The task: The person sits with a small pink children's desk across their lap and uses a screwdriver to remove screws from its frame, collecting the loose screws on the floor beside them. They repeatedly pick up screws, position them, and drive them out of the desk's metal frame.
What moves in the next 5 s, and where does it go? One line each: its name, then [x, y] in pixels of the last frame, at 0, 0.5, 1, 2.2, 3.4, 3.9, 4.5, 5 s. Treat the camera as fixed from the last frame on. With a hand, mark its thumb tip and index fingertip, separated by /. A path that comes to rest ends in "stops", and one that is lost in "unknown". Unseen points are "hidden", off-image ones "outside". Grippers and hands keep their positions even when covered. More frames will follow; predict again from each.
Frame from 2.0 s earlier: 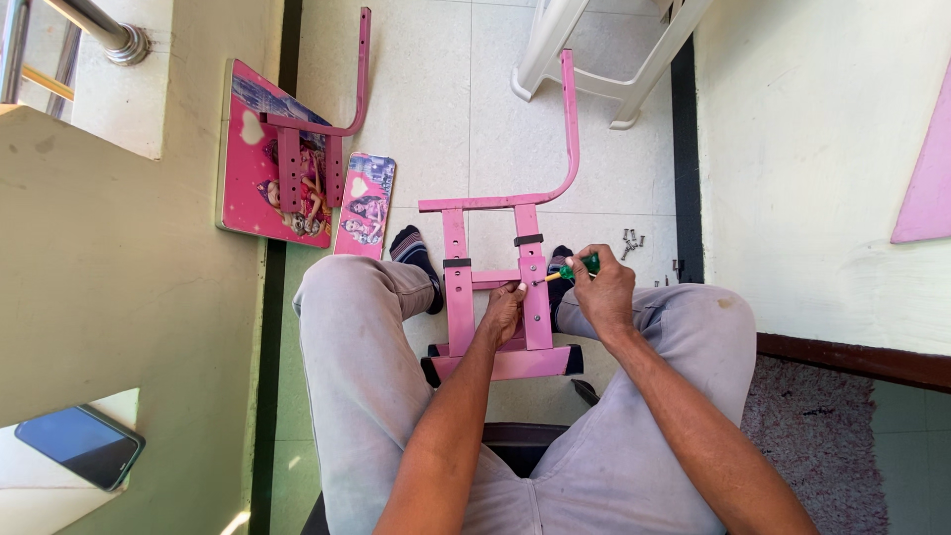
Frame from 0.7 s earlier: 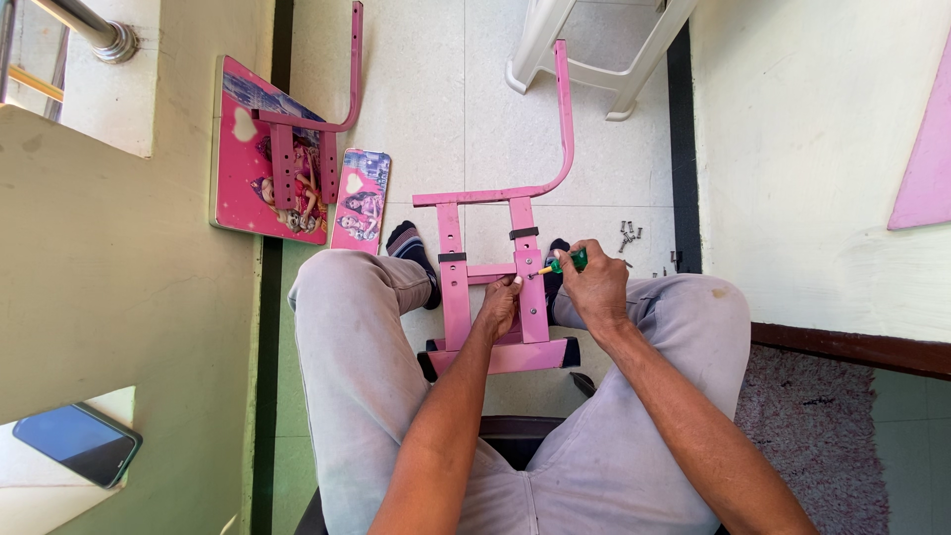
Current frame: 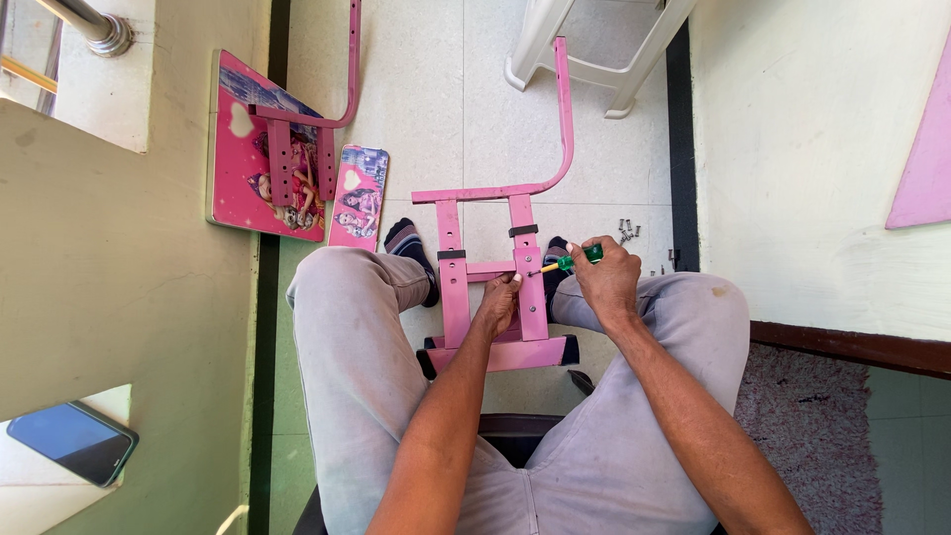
green-handled screwdriver: [565, 262] [565, 259] [563, 261] [545, 275] [547, 269] [546, 272] [554, 274] [554, 270]
right hand: [572, 248]/[584, 250] [572, 245]/[583, 248] [569, 248]/[581, 251] [538, 276]/[548, 270] [551, 279]/[567, 275] [558, 282]/[563, 282] [556, 267]/[575, 282] [561, 280]/[576, 280]

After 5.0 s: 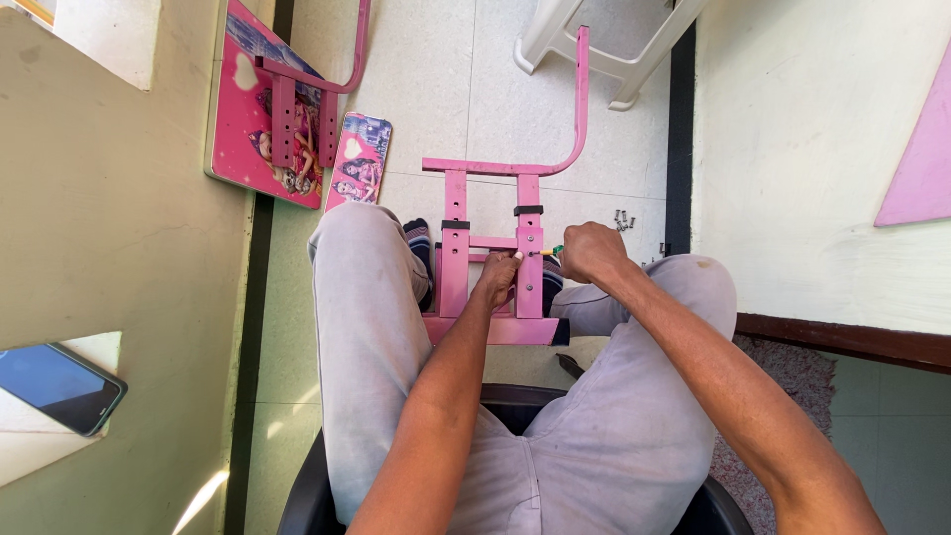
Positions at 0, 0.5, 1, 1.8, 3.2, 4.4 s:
right hand: [565, 260]/[579, 261] [558, 260]/[562, 262] [562, 231]/[568, 256] [572, 259]/[580, 257] [562, 252]/[571, 235] [568, 235]/[579, 244]

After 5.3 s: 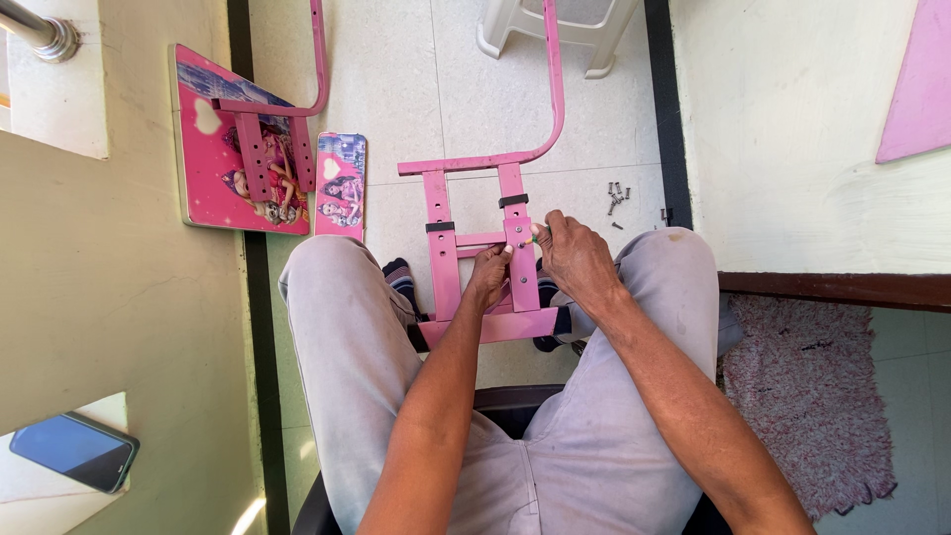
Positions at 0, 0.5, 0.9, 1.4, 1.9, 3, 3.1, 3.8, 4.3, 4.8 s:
right hand: [533, 231]/[550, 232] [547, 238]/[546, 226] [541, 242]/[542, 234] [538, 231]/[553, 239] [538, 233]/[563, 239] [523, 250]/[526, 234] [527, 250]/[525, 233] [538, 246]/[534, 234] [537, 244]/[536, 232] [546, 246]/[532, 234]

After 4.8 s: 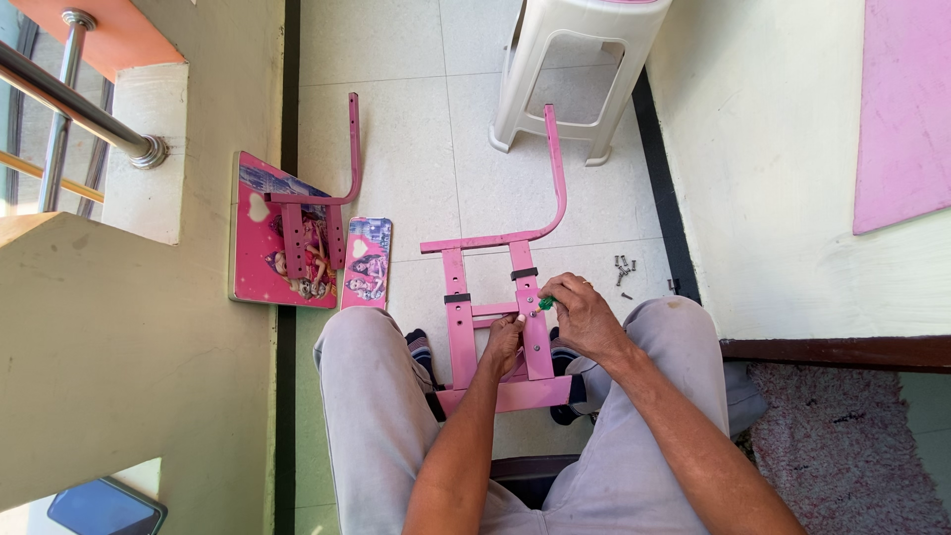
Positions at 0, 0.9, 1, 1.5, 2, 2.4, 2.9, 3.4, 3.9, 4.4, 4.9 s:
right hand: [553, 308]/[540, 297] [551, 315]/[546, 307] [551, 316]/[542, 308] [536, 301]/[555, 301] [546, 311]/[555, 303] [547, 314]/[546, 302] [539, 302]/[555, 309] [544, 313]/[551, 302] [529, 305]/[550, 283] [546, 305]/[545, 299] [542, 306]/[545, 282]

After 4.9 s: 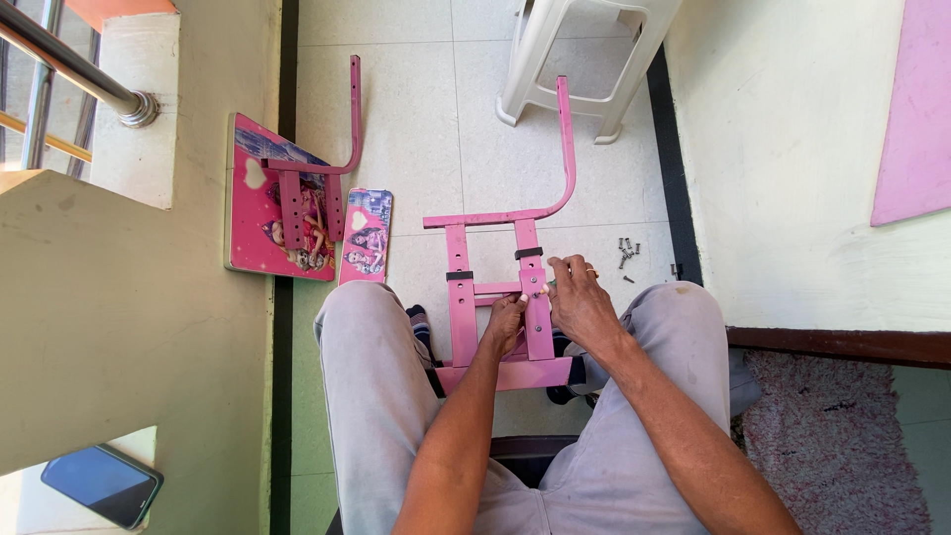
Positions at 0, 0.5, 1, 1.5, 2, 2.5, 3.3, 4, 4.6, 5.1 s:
right hand: [550, 289]/[555, 265] [556, 281]/[569, 290] [561, 302]/[555, 284] [549, 284]/[570, 287] [560, 295]/[569, 290] [563, 299]/[558, 283] [560, 293]/[568, 285] [548, 285]/[569, 279] [560, 297]/[566, 292] [547, 295]/[563, 268]

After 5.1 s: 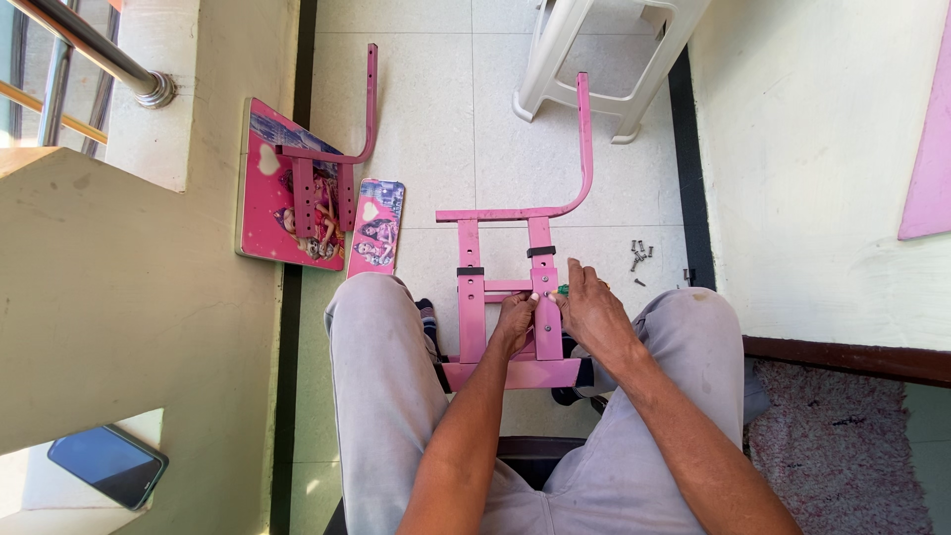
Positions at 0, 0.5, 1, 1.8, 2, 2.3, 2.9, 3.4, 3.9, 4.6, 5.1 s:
right hand: [556, 294]/[574, 267] [569, 288]/[581, 293] [574, 293]/[579, 285] [557, 284]/[580, 284] [567, 294]/[579, 292] [581, 299]/[575, 283] [559, 284]/[586, 264] [574, 289]/[582, 285] [573, 298]/[582, 287] [584, 301]/[583, 291] [585, 294]/[580, 284]

